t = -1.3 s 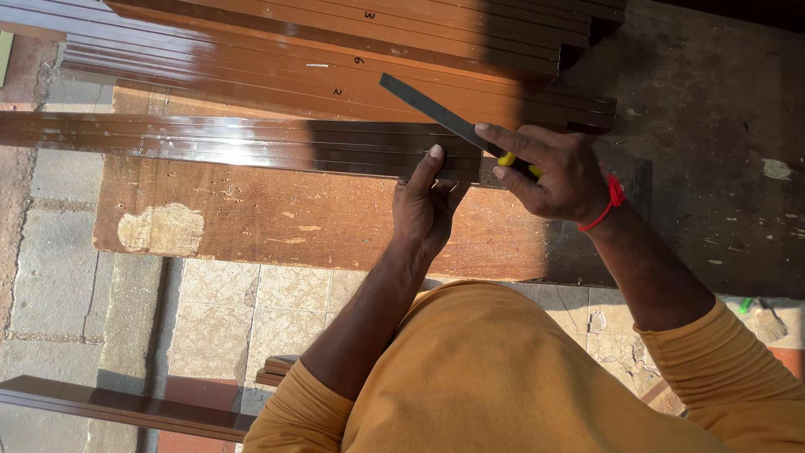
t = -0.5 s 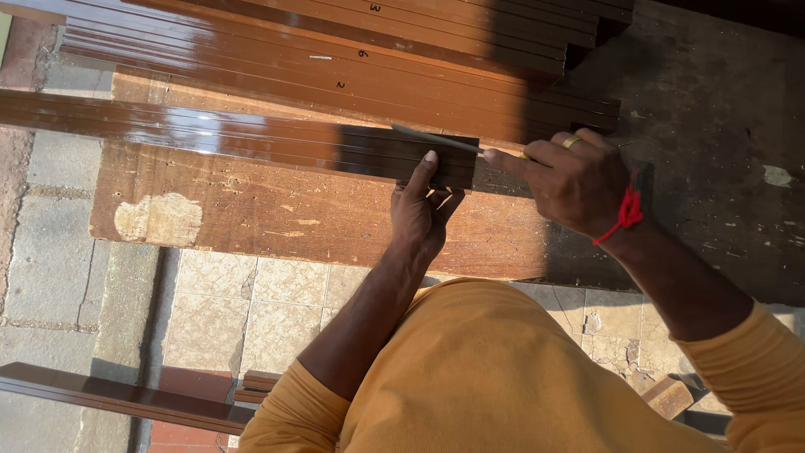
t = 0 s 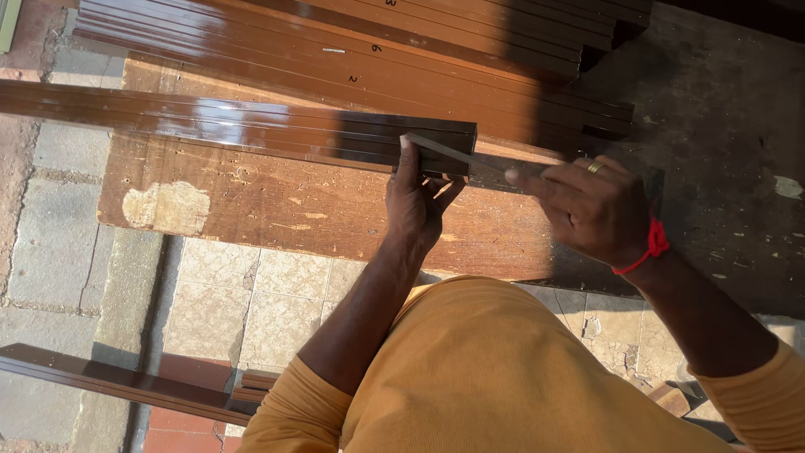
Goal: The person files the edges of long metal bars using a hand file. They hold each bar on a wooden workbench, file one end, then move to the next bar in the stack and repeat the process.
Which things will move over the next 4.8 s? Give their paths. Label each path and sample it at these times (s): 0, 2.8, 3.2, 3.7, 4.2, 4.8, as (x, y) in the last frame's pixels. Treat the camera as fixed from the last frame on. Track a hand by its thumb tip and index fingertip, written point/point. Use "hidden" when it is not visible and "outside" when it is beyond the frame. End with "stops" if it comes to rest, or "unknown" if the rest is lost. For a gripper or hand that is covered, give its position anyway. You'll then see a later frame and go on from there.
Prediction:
hand file with yellow and black handle: (491, 170) (503, 174) (175, 193) (150, 184) (139, 184) (114, 173)
long brown grooved metal bar: (245, 126) (358, 193) (285, 190) (298, 192) (313, 193) (312, 195)
left hand: (405, 144)/(433, 151) (328, 210)/(310, 167) (330, 212)/(303, 163) (328, 190)/(325, 171) (341, 194)/(341, 183) (338, 199)/(337, 188)
right hand: (544, 185)/(514, 173) (486, 197)/(480, 158) (211, 198)/(171, 173) (173, 189)/(146, 179) (167, 191)/(141, 181) (131, 177)/(116, 167)

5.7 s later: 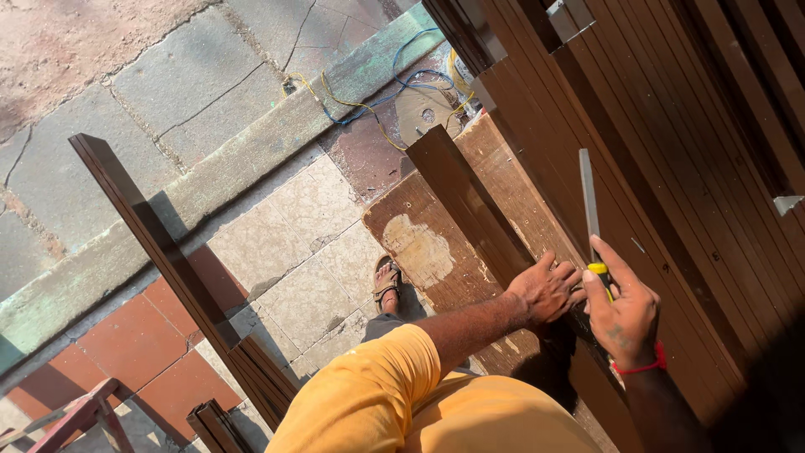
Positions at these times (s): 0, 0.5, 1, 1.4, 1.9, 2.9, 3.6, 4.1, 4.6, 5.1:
hand file with yellow and black handle: (594, 239) outside (743, 422) (753, 417) (781, 420) outside outside outside outside outside
long brown grooved metal bar: (528, 283) (664, 297) (753, 236) (686, 220) (687, 231) outside outside outside outside (788, 396)
left hand: (561, 311)/(570, 293) (670, 334)/(719, 287) unknown
right hand: (589, 277)/(598, 243) outside (664, 424)/(711, 419) (681, 414)/(709, 413) (717, 431)/(771, 428) outside outside outside outside outside

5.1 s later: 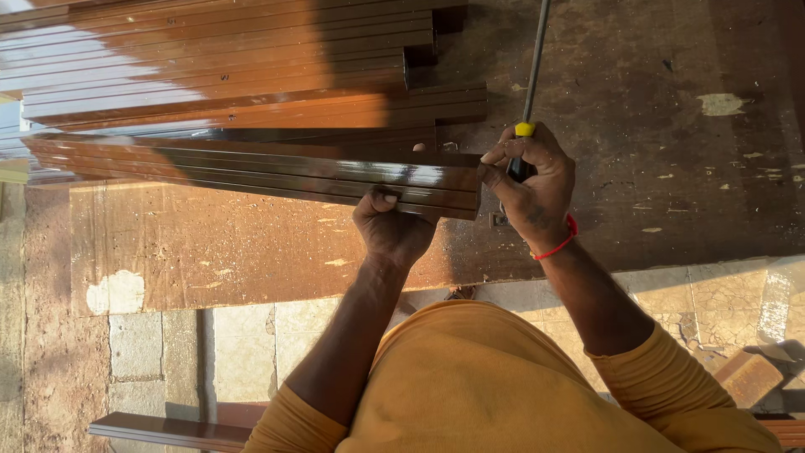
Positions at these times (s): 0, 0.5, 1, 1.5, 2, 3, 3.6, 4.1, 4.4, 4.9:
hand file with yellow and black handle: (531, 91) (553, 103) (541, 184) (527, 224) (528, 192) (478, 160) (505, 113) (494, 183) (496, 205) (484, 205)
long brown grooved metal bar: (270, 170) (271, 154) (307, 184) (311, 230) (301, 213) (251, 178) (266, 207) (270, 196) (278, 199) (278, 203)
left hand: (393, 200)/(403, 169) (378, 195)/(394, 155) (346, 196)/(355, 171) (374, 211)/(335, 245) (368, 220)/(325, 242) (420, 151)/(438, 150) (414, 218)/(431, 177) (416, 207)/(427, 165) (427, 212)/(426, 165) (435, 216)/(425, 164)
right hand: (477, 164)/(490, 156) (492, 203)/(510, 167) (534, 251)/(529, 217) (524, 237)/(518, 234) (494, 242)/(499, 210) (477, 205)/(486, 160) (467, 203)/(473, 165) (528, 222)/(525, 186) (546, 227)/(532, 205) (545, 213)/(518, 200)

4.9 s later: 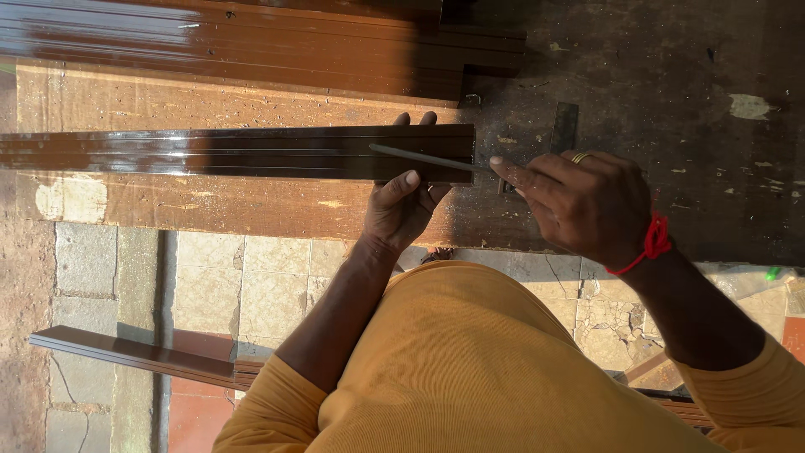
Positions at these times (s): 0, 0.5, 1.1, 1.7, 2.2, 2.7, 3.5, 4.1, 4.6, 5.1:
hand file with yellow and black handle: (472, 167) (505, 159) (520, 170) (523, 157) (515, 154) (465, 143) (480, 155) (477, 164) (487, 142) (503, 173)
long brown grooved metal bar: (239, 151) (237, 149) (231, 154) (229, 152) (233, 154) (226, 150) (228, 161) (232, 157) (232, 163) (254, 187)
left hand: (418, 176)/(409, 117) (416, 177)/(409, 123) (416, 179)/(411, 126) (412, 180)/(407, 129) (413, 182)/(415, 143) (414, 176)/(420, 144) (414, 155)/(409, 115) (412, 145)/(425, 124) (414, 151)/(428, 130) (342, 192)/(360, 177)
right hand: (534, 180)/(509, 164) (544, 169)/(525, 164) (542, 169)/(522, 164) (576, 178)/(563, 163) (544, 159)/(526, 145) (517, 164)/(497, 146) (488, 195)/(489, 147) (480, 192)/(479, 139) (480, 166)/(489, 119) (498, 186)/(492, 180)

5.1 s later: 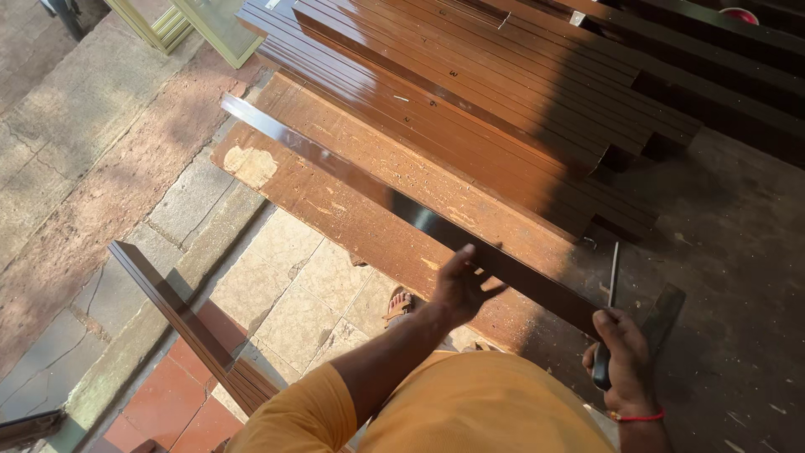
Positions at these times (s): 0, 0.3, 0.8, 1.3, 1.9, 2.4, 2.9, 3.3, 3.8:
hand file with yellow and black handle: (610, 312) (574, 296) (411, 199) (405, 150) (416, 148) (436, 173) (422, 177) (485, 187) (554, 203)
long brown grooved metal bar: (409, 210) (362, 174) (248, 92) (258, 83) (268, 91) (272, 115) (264, 115) (279, 73) (331, 96)
left hand: (473, 249)/(488, 248) (437, 211)/(434, 218) (419, 216)/(416, 222) (427, 172)/(420, 198) (425, 173)/(418, 197) (418, 171)/(413, 197) (418, 176)/(410, 201) (413, 152)/(407, 170) (412, 146)/(409, 166)
right hand: (603, 318)/(594, 313) (630, 315)/(606, 324) (492, 311)/(511, 278) (522, 248)/(531, 215) (529, 247)/(538, 215) (534, 249)/(546, 214) (531, 255)/(541, 220) (545, 263)/(572, 255) (560, 247)/(584, 238)

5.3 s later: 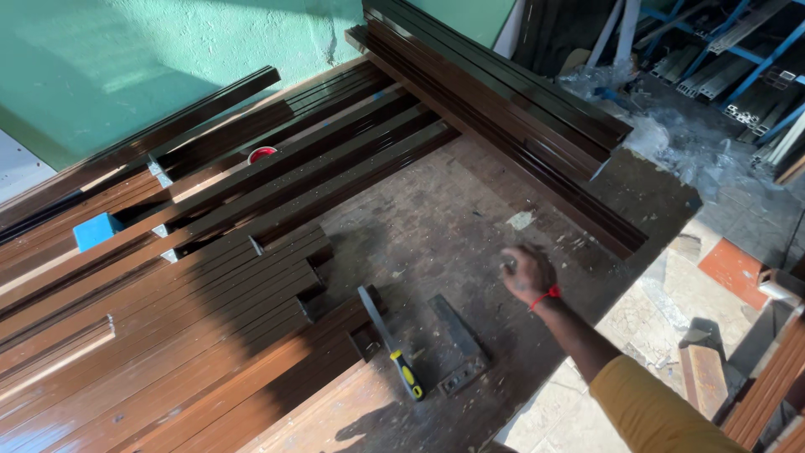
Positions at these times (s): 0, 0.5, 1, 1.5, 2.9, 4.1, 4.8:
hand file with yellow and black handle: (390, 344) (390, 344) (390, 344) (390, 344) (390, 344) (441, 302) (453, 359)
long brown grooved metal bar: (509, 151) (457, 140) (433, 215) (437, 242) outside (296, 416) (287, 408)
right hand: (504, 270)/(506, 253) (564, 259)/(563, 217) (548, 319)/(515, 303) (546, 356)/(515, 344) (370, 414)/(355, 403) (482, 338)/(455, 318) (490, 372)/(457, 366)

